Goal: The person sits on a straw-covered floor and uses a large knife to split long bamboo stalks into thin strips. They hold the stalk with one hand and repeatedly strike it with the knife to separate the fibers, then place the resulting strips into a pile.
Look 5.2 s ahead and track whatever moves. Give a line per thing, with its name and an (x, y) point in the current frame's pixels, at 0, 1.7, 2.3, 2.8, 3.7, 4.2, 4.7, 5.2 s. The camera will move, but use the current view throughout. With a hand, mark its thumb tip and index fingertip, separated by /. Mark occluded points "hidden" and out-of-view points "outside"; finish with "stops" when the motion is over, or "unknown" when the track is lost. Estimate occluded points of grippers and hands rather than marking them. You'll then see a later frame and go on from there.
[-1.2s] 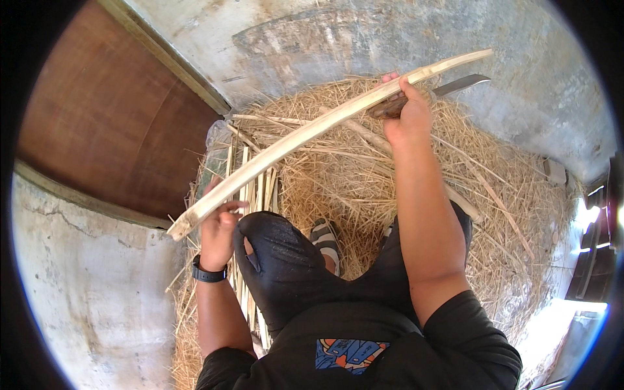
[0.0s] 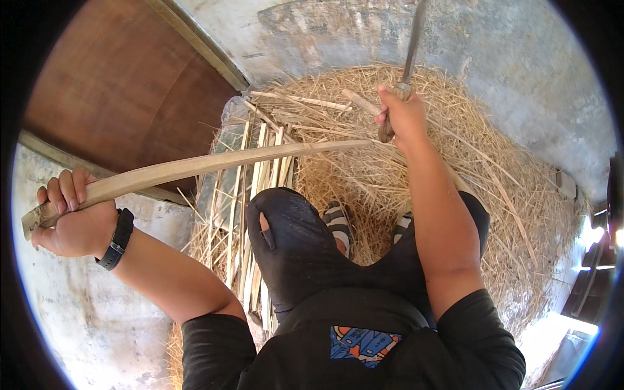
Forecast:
long bamboo strip: (213, 163) (240, 185) (233, 139) (241, 141) (245, 148) (245, 138) (243, 127) (242, 129)
large knife with wooden handle: (408, 68) (380, 70) (275, 158) (335, 154) (339, 158) (347, 161) (310, 159) (312, 156)
left hand: (35, 236)/(46, 197) (32, 243)/(53, 226) (43, 146)/(73, 117) (53, 148)/(80, 120) (54, 159)/(81, 129) (57, 135)/(80, 111) (69, 115)/(96, 93) (67, 121)/(97, 93)
right hand: (378, 89)/(387, 93) (360, 97)/(368, 98) (307, 195)/(314, 182) (332, 194)/(337, 187) (340, 198)/(343, 195) (337, 195)/(343, 194) (315, 197)/(320, 191) (316, 197)/(323, 190)

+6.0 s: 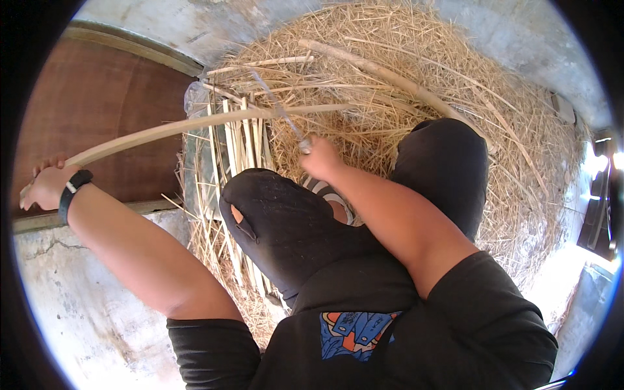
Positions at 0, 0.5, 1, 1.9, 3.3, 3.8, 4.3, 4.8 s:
long bamboo strip: (195, 123) (197, 119) (199, 111) (185, 127) (194, 133) (185, 134) (177, 139) (186, 131)
large knife with wooden handle: (286, 117) (291, 116) (309, 111) (246, 112) (228, 143) (250, 109) (220, 127) (218, 157)
right hand: (293, 162)/(297, 152) (300, 160)/(306, 151) (312, 153)/(317, 145) (293, 146)/(294, 135) (276, 169)/(275, 153) (280, 158)/(281, 141) (271, 166)/(270, 148) (274, 174)/(270, 161)

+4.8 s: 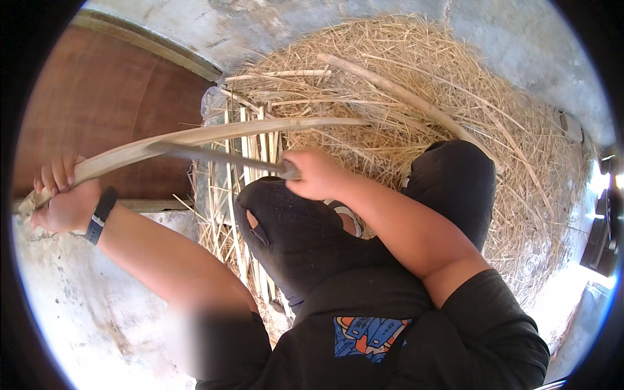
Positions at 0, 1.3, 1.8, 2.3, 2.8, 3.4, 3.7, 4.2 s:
long bamboo strip: (210, 133) (202, 139) (202, 142) (206, 143) (212, 174) (201, 163) (205, 150) (195, 165)
large knife with wooden handle: (239, 161) (291, 114) (264, 126) (248, 138) (319, 105) (246, 139) (276, 132) (255, 135)
right hand: (291, 183)/(289, 170) (304, 164)/(306, 154) (295, 175)/(296, 160) (296, 177)/(297, 163) (322, 143)/(327, 138) (289, 176)/(295, 164) (301, 175)/(305, 165) (290, 180)/(294, 168)

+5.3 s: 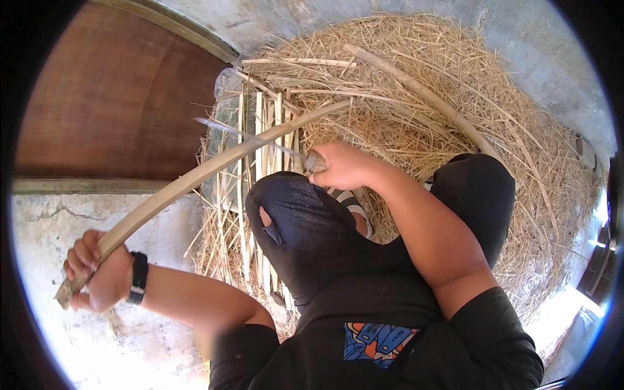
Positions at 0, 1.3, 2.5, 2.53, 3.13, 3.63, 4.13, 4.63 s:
long bamboo strip: (219, 162) (232, 148) (254, 152) (254, 151) (259, 144) (242, 142) (201, 162) (211, 161)
large knife with wooden handle: (268, 144) (269, 141) (285, 138) (277, 145) (313, 124) (278, 132) (253, 138) (257, 150)
left hand: (70, 306)/(74, 275) (82, 257)/(96, 218) (91, 282)/(105, 242) (90, 282)/(104, 242) (86, 270)/(101, 225) (76, 272)/(87, 223) (81, 278)/(87, 222) (86, 278)/(93, 225)
right hand: (315, 180)/(318, 166) (313, 178)/(314, 164) (328, 176)/(329, 163) (325, 179)/(325, 166) (342, 162)/(341, 146) (327, 168)/(326, 151) (308, 181)/(309, 160) (321, 177)/(316, 161)

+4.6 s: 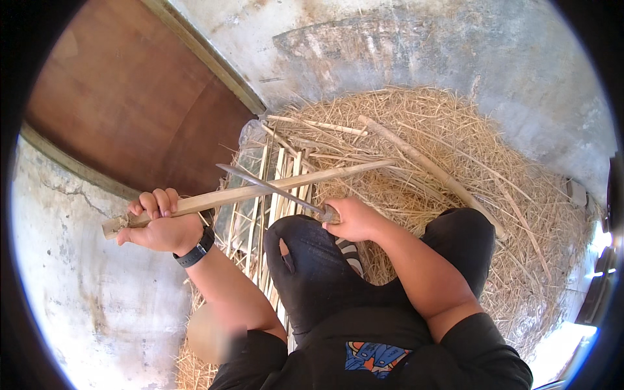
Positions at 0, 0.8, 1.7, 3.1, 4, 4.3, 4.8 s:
long bamboo strip: (253, 190) (265, 189) (266, 184) (262, 213) (247, 194) stops
large knife with wooden handle: (283, 193) (290, 190) (286, 187) (287, 196) (284, 192) (285, 191) (316, 186)
left hand: (114, 247)/(140, 207) (123, 246)/(144, 213) (115, 239)/(133, 221) (71, 287)/(96, 281) (72, 241)/(100, 233) (72, 241)/(100, 234) (71, 237)/(98, 220)

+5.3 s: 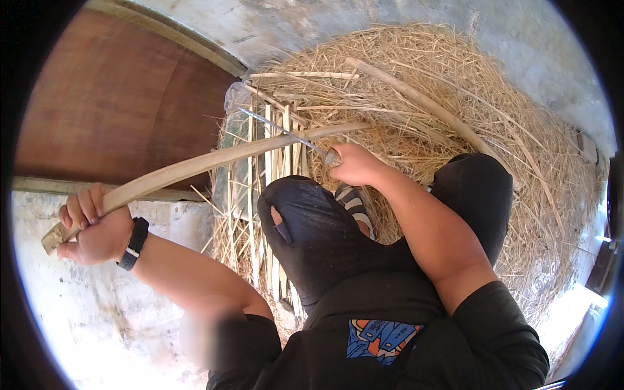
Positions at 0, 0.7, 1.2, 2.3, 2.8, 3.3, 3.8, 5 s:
long bamboo strip: (219, 158) (216, 145) (223, 147) (224, 136) (232, 135) (239, 142) (236, 147) (232, 149)
large knife with wooden handle: (294, 137) (274, 136) (284, 137) (331, 130) (331, 133) (338, 138) (344, 136) (293, 136)
left hand: (56, 256)/(72, 225) (45, 236)/(61, 203) (49, 222)/(62, 199) (49, 205)/(65, 167) (57, 190)/(72, 162) (61, 201)/(76, 176) (64, 219)/(79, 188) (67, 232)/(79, 201)
right hand: (335, 173)/(337, 167) (320, 177)/(323, 166) (321, 177)/(326, 165) (345, 171)/(346, 166) (335, 172)/(339, 168) (342, 172)/(347, 167) (346, 175)/(350, 173) (313, 173)/(314, 166)

